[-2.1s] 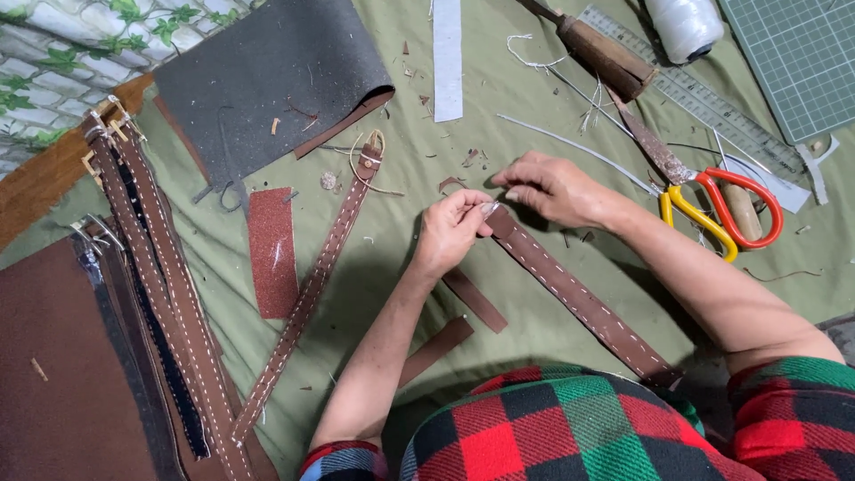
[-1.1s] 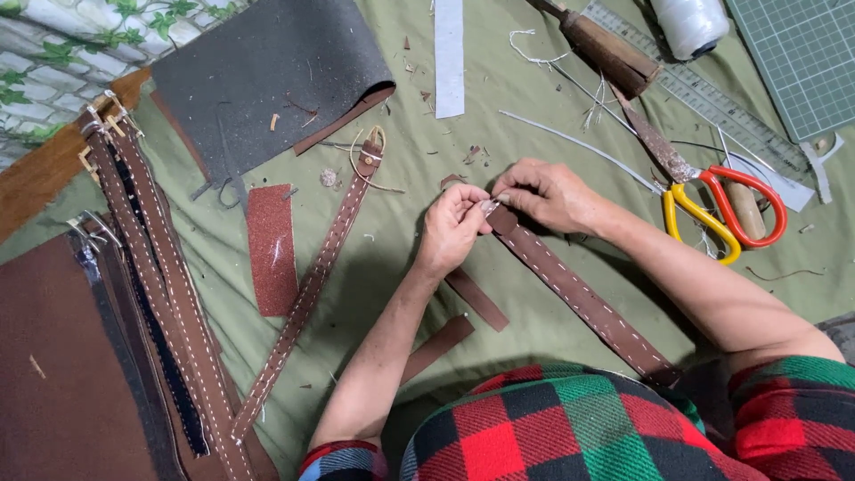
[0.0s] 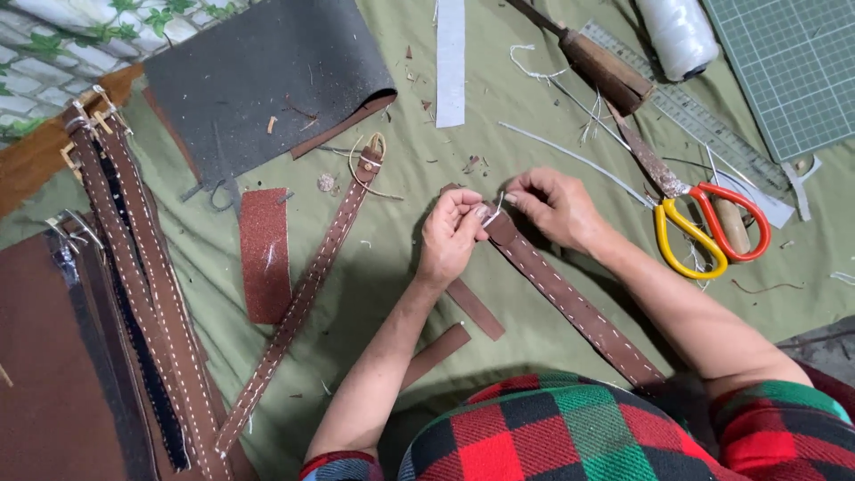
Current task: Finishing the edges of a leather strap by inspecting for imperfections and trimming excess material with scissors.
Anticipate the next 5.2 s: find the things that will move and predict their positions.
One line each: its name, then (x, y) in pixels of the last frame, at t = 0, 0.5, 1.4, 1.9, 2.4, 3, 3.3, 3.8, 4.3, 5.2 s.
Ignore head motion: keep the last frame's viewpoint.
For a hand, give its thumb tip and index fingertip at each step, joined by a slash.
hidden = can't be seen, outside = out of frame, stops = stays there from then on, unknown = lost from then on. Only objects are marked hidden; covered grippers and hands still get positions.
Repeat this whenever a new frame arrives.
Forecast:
brown leather strap with white stitching: (572, 302) (563, 298) (571, 296) (561, 288) (561, 289) (561, 291) (563, 291) stops
left hand: (480, 208)/(478, 199) (472, 208)/(475, 198) (498, 222)/(504, 220) (465, 207)/(487, 198) (497, 217)/(504, 219) (482, 210)/(491, 208) (486, 207)/(486, 202) (489, 206)/(487, 204) (491, 210)/(492, 201) (484, 211)/(491, 201)
right hand: (509, 197)/(507, 187) (505, 207)/(484, 197) (507, 205)/(500, 202) (507, 201)/(499, 196) (504, 202)/(495, 196) (507, 203)/(495, 197) (510, 204)/(504, 195) (505, 205)/(506, 200) (504, 208)/(504, 206) (496, 217)/(491, 199)

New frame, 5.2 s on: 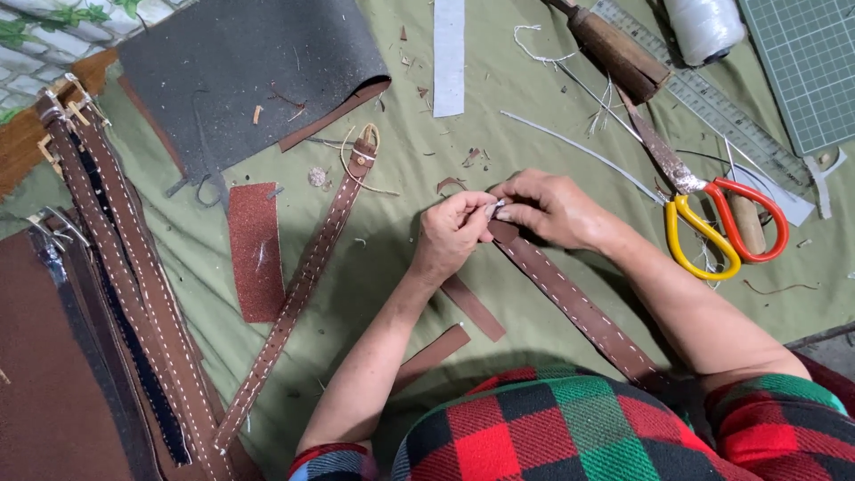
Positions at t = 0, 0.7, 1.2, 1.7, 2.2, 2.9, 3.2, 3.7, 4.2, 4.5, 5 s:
left hand: (484, 210)/(492, 200) (484, 211)/(485, 204) (481, 212)/(484, 205) (485, 211)/(486, 202) (476, 214)/(477, 206) (486, 217)/(479, 200) (487, 217)/(480, 204) (481, 217)/(476, 206) (479, 219)/(473, 208) (479, 226)/(471, 214) (475, 228)/(471, 220)
right hand: (497, 218)/(492, 198) (511, 193)/(502, 186) (493, 206)/(492, 201) (495, 210)/(496, 204) (492, 215)/(485, 208) (497, 212)/(494, 207) (494, 212)/(492, 209) (492, 212)/(483, 201) (490, 216)/(486, 210) (492, 213)/(494, 210) (504, 203)/(507, 200)

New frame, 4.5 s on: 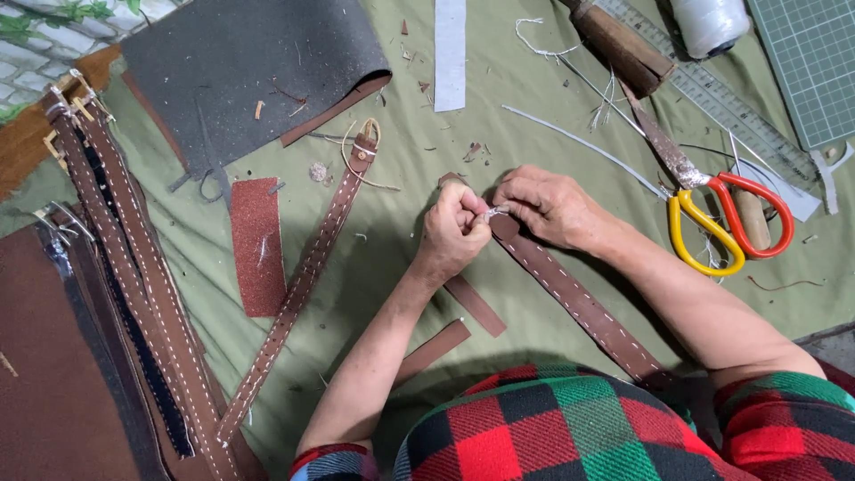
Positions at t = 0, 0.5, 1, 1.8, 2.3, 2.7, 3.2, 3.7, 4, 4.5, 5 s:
left hand: (479, 221)/(472, 209) (476, 223)/(472, 215) (498, 212)/(493, 210) (499, 224)/(483, 209) (484, 215)/(485, 212) (486, 223)/(484, 220) (500, 211)/(495, 202) (489, 214)/(492, 212) (474, 214)/(475, 208) (502, 209)/(499, 202) (495, 211)/(494, 206)
right hand: (492, 207)/(494, 204) (505, 198)/(508, 194) (505, 199)/(509, 194) (505, 201)/(509, 195) (503, 200)/(507, 192) (504, 197)/(509, 191) stops

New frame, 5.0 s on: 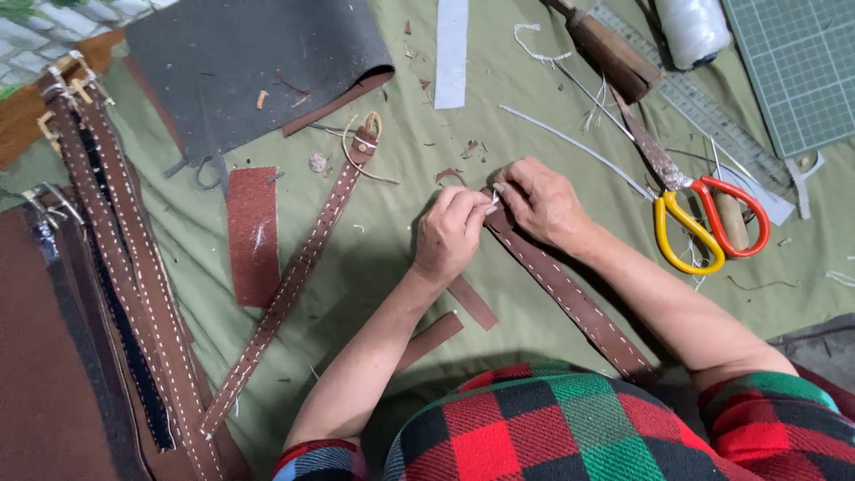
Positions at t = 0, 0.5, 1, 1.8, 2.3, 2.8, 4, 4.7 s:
brown leather strap with white stitching: (565, 289) (564, 294) (562, 287) (567, 289) (559, 288) (553, 284) (543, 276) (537, 271)
scissors with red and yellow handles: (676, 183) (676, 183) (675, 182) (632, 228) (566, 280) (547, 266) (536, 256) (531, 248)
left hand: (488, 205)/(488, 200) (480, 209)/(481, 194) (470, 201)/(477, 198) (492, 222)/(503, 190) (485, 194)/(493, 187) (479, 194)/(483, 189) (474, 197)/(477, 192) (477, 204)/(478, 202)
right hand: (499, 187)/(498, 183) (484, 207)/(480, 209) (682, 232)/(681, 192) (640, 289)/(629, 231) (634, 271)/(568, 321) (600, 264)/(543, 288) (580, 257)/(530, 276) (572, 242)/(524, 295)

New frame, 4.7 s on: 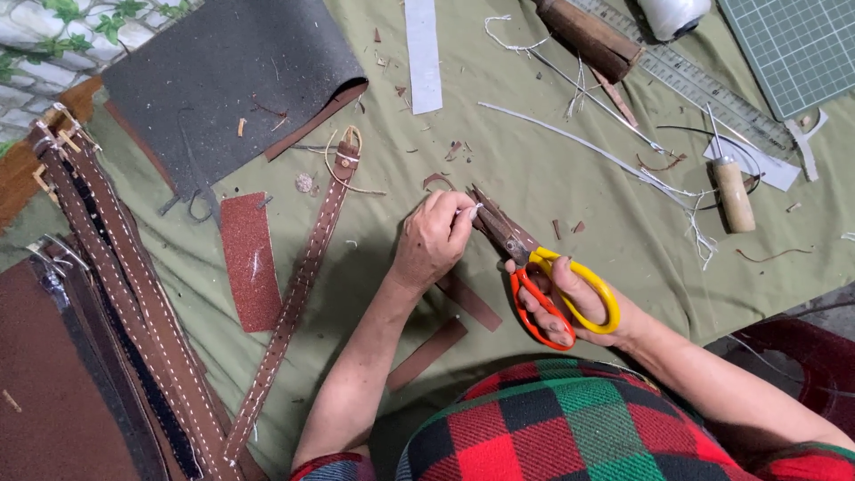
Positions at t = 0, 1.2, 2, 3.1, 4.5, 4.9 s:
brown leather strap with white stitching: (537, 273) (535, 263) (543, 280) (555, 317) (552, 326) (551, 327)
scissors with red and yellow handles: (525, 253) (525, 255) (619, 144) stops
short white thread offcut: hidden (473, 214) (369, 226) stops
left hand: (469, 210)/(470, 207) (465, 208)/(466, 206) (427, 259)/(423, 250) (482, 273)/(476, 238) (498, 276)/(482, 248) (499, 277)/(480, 248)
right hand: (566, 243)/(524, 300) (545, 256)/(530, 299) (513, 255)/(515, 209) (506, 293)/(504, 273) (513, 272)/(525, 241) (514, 267)/(522, 242)

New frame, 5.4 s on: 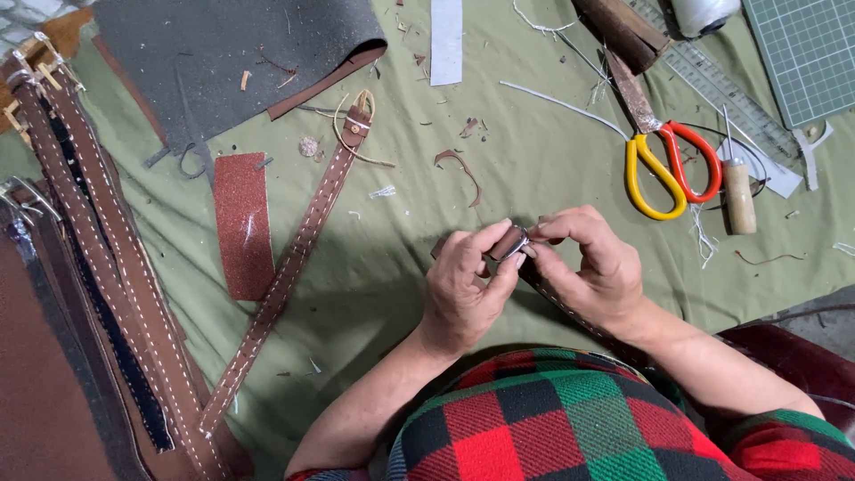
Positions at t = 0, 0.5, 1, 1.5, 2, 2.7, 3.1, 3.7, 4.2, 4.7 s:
brown leather strap with white stitching: (566, 307) (567, 306) (565, 289) (560, 295) (563, 283) (560, 285) (557, 287) (553, 288) (546, 275) (515, 244)
left hand: (520, 253)/(506, 221) (517, 255)/(504, 220) (493, 225)/(486, 191) (480, 213)/(489, 193) (488, 216)/(490, 187) (496, 214)/(478, 179) (502, 213)/(490, 191) (499, 219)/(490, 204) (472, 207)/(483, 184) (471, 210)/(485, 191)
right hand: (531, 244)/(542, 230) (541, 243)/(546, 231) (522, 237)/(515, 235) (512, 243)/(510, 238) (521, 242)/(508, 236) (521, 241)/(512, 231) (519, 236)/(514, 228) (510, 242)/(506, 232) (513, 237)/(506, 202) (508, 242)/(503, 208)

